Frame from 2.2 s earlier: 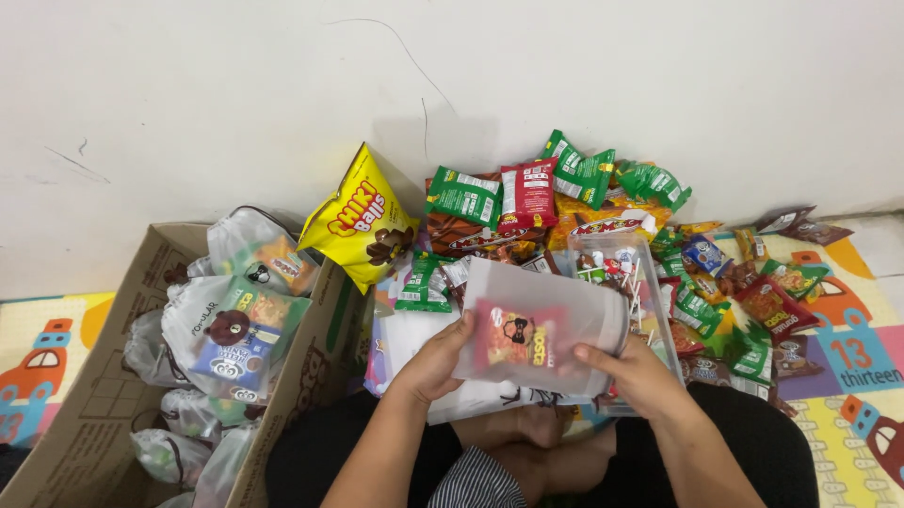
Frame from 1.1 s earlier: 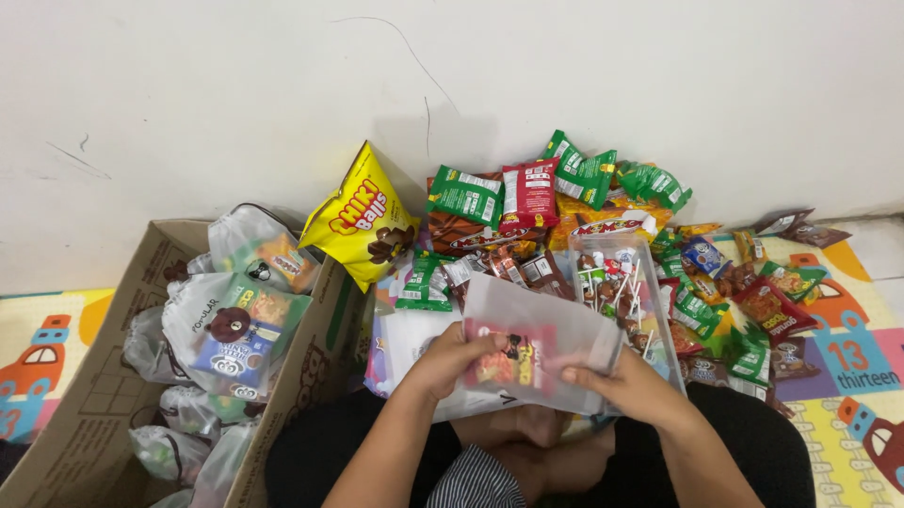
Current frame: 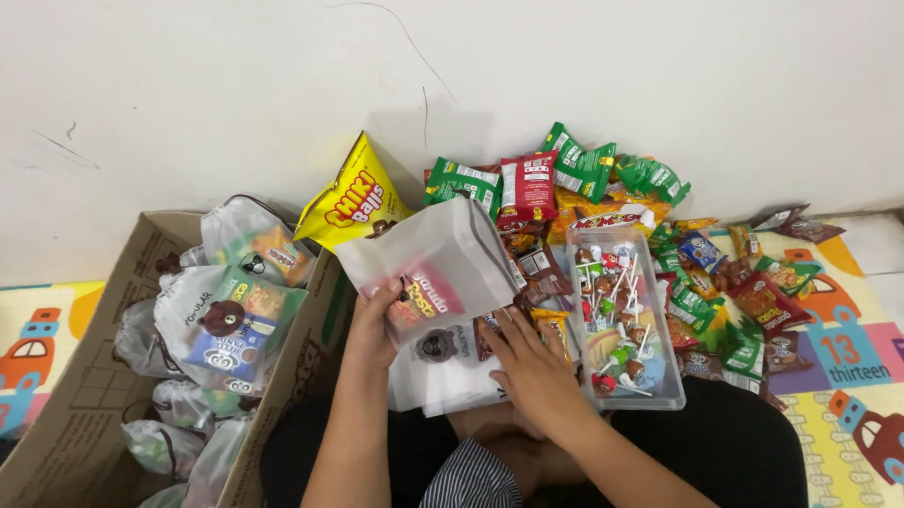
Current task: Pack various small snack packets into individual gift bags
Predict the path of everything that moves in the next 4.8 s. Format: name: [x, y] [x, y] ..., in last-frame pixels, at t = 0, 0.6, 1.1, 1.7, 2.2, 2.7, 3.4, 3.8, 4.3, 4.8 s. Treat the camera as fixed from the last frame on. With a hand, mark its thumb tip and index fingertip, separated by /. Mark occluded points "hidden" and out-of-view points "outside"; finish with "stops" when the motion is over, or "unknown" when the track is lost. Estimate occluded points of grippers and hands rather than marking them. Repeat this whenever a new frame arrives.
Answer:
frosted drawstring gift bag with bear print: [428, 268] [435, 271] [436, 272] [450, 279] [448, 282] [476, 304] [504, 317] [504, 310] [515, 309] [518, 322]
red Rosta snack packet: [420, 298] [422, 301] [424, 297] [430, 302] [429, 305] [459, 323] [474, 336] [476, 331] [485, 334] [486, 338]
brown panda snack packet: [490, 336] [472, 346] [481, 350] [489, 357] [585, 329] [575, 328] [547, 316] [541, 308] [534, 305] [519, 314]
left hand: [400, 286]/[398, 263] [406, 286]/[406, 264] [408, 286]/[407, 267] [419, 290]/[396, 271] [424, 296]/[409, 273] [453, 307]/[455, 292] [479, 324]/[476, 307] [477, 305]/[477, 300] [475, 305]/[474, 296] [463, 291]/[480, 304]
right hand: [496, 374]/[485, 326] [467, 386]/[473, 334] [466, 382]/[470, 353] [483, 368]/[491, 340] [598, 349]/[615, 295] [598, 335]/[572, 326] [562, 336]/[584, 288] [565, 329]/[595, 303] [559, 336]/[564, 322] [554, 349]/[557, 319]

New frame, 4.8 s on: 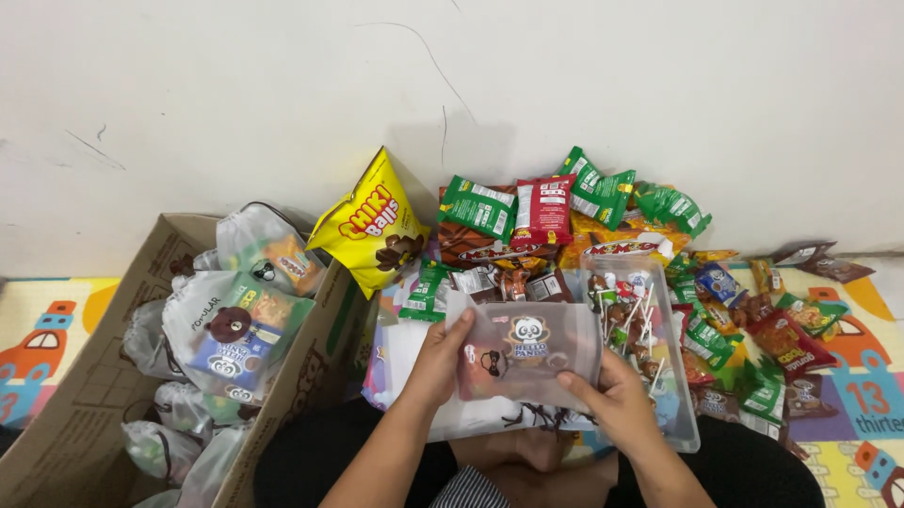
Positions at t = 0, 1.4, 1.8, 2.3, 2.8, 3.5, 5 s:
frosted drawstring gift bag with bear print: [525, 347] [546, 356] [548, 353] [542, 361] [539, 364] [545, 361] [549, 356]
brown panda snack packet: [527, 339] [532, 350] [538, 344] [536, 361] [539, 368] [535, 359] [522, 342]
left hand: [470, 311]/[487, 325] [490, 329]/[501, 320] [516, 359]/[517, 337] [502, 345]/[499, 329] [493, 339]/[504, 322] [533, 393]/[532, 350] [480, 319]/[481, 293]
right hand: [562, 378]/[566, 346] [579, 366]/[581, 348] [580, 370]/[574, 347] [565, 385]/[569, 358] [570, 370]/[574, 357] [566, 386]/[566, 386] [588, 355]/[591, 354]

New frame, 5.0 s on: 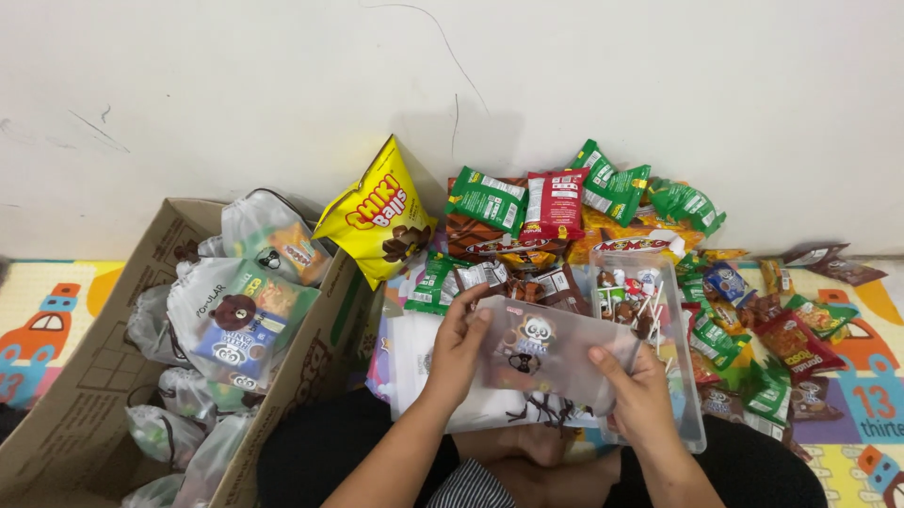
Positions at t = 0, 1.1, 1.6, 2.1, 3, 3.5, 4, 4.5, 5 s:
red Rosta snack packet: hidden hidden hidden [543, 363] [524, 389] [517, 395] [517, 391] [523, 356] [529, 320]
brown panda snack packet: [530, 337] [535, 346] [531, 348] [516, 328] [518, 336] [516, 334] [510, 327] [528, 358] [550, 394]
left hand: [488, 313]/[488, 287] [532, 354]/[526, 326] [536, 362]/[531, 321] [517, 335]/[513, 322] [530, 367]/[525, 338] [527, 364]/[526, 337] [514, 339]/[518, 327] [517, 360]/[514, 328] [539, 366]/[542, 360]
right hand: [596, 353]/[599, 351] [584, 355]/[598, 356] [590, 354]/[588, 357] [559, 384]/[575, 354] [552, 395]/[565, 370] [560, 381]/[567, 381] [564, 377]/[567, 375] [602, 369]/[605, 360] [577, 361]/[591, 325]

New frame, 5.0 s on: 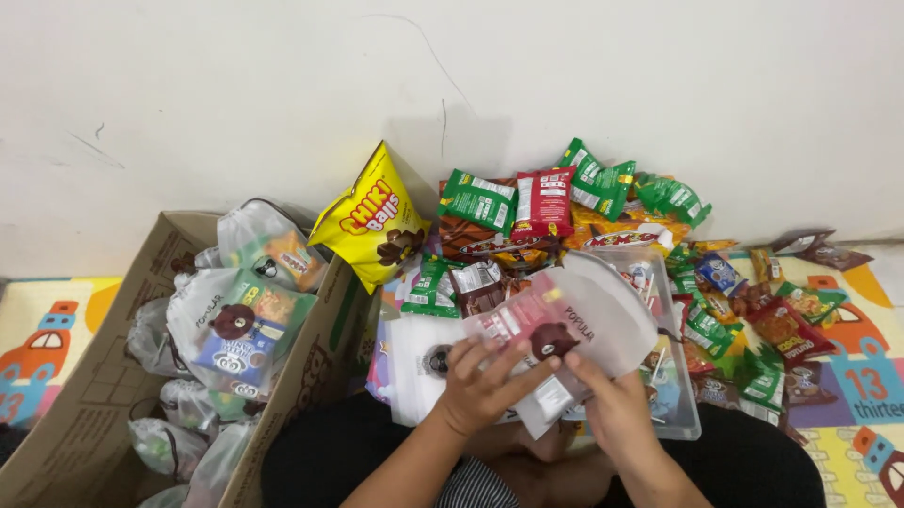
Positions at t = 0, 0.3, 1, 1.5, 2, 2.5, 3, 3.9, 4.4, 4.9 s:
frosted drawstring gift bag with bear print: [562, 339] [575, 329] [556, 357] [486, 287] [491, 288] [490, 286] [487, 284] [515, 313] [520, 325] [523, 330]
red Rosta snack packet: [523, 319] [539, 307] [534, 342] [443, 272] [448, 272] [445, 270] [445, 269] [479, 285] [488, 292] [493, 295]
brown panda snack packet: [547, 391] [560, 377] [509, 350] [477, 333] [481, 338] [477, 332] [475, 331] [490, 357] [492, 366] [496, 367]
small orange wafer packet: [558, 372] [558, 372] [558, 372] [558, 372] [558, 363] [631, 324] [638, 333] [649, 321] stops
left hand: [534, 364]/[536, 358] [497, 367]/[471, 281] [534, 383]/[527, 355] [467, 304]/[456, 288] [463, 308]/[453, 287] [456, 306]/[449, 286] [456, 307]/[447, 282] [476, 331]/[475, 299] [482, 338]/[482, 304] [486, 339]/[485, 305]
right hand: [571, 358]/[585, 322] [586, 344]/[613, 303] [609, 324]/[612, 323] [586, 347]/[590, 319] [559, 385]/[570, 340] [648, 334]/[658, 319] [678, 327]/[681, 340] [684, 335]/[693, 341] [683, 333]/[689, 341] [679, 345]/[693, 351]

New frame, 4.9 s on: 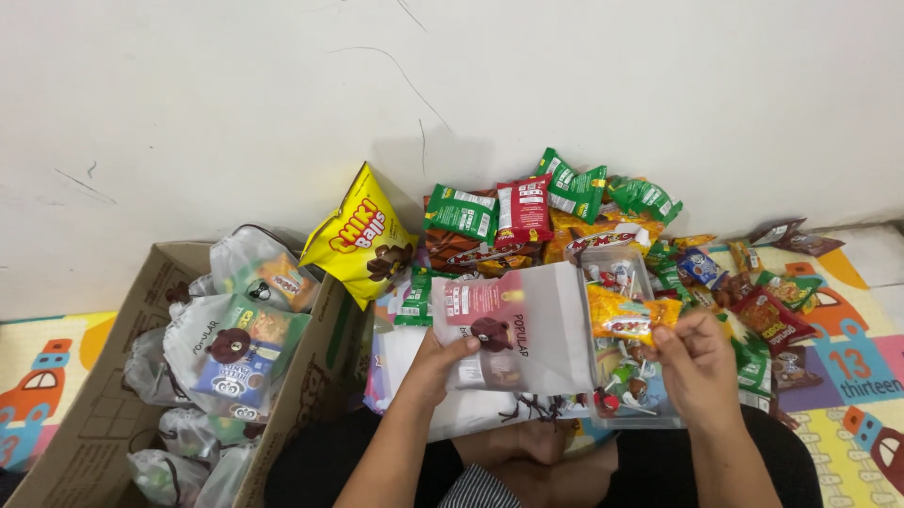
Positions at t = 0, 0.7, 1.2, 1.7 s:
frosted drawstring gift bag with bear print: [513, 330] [533, 339] stops
red Rosta snack packet: [482, 299] [504, 306] stops
small orange wafer packet: [631, 316] [554, 362] [543, 357] [525, 359]
left hand: [478, 341]/[475, 309] [496, 349]/[496, 323] [497, 342]/[490, 314] [502, 343]/[488, 310]
right hand: [659, 334]/[672, 338] [590, 363]/[583, 348] [591, 362]/[584, 345] [571, 377]/[560, 364]

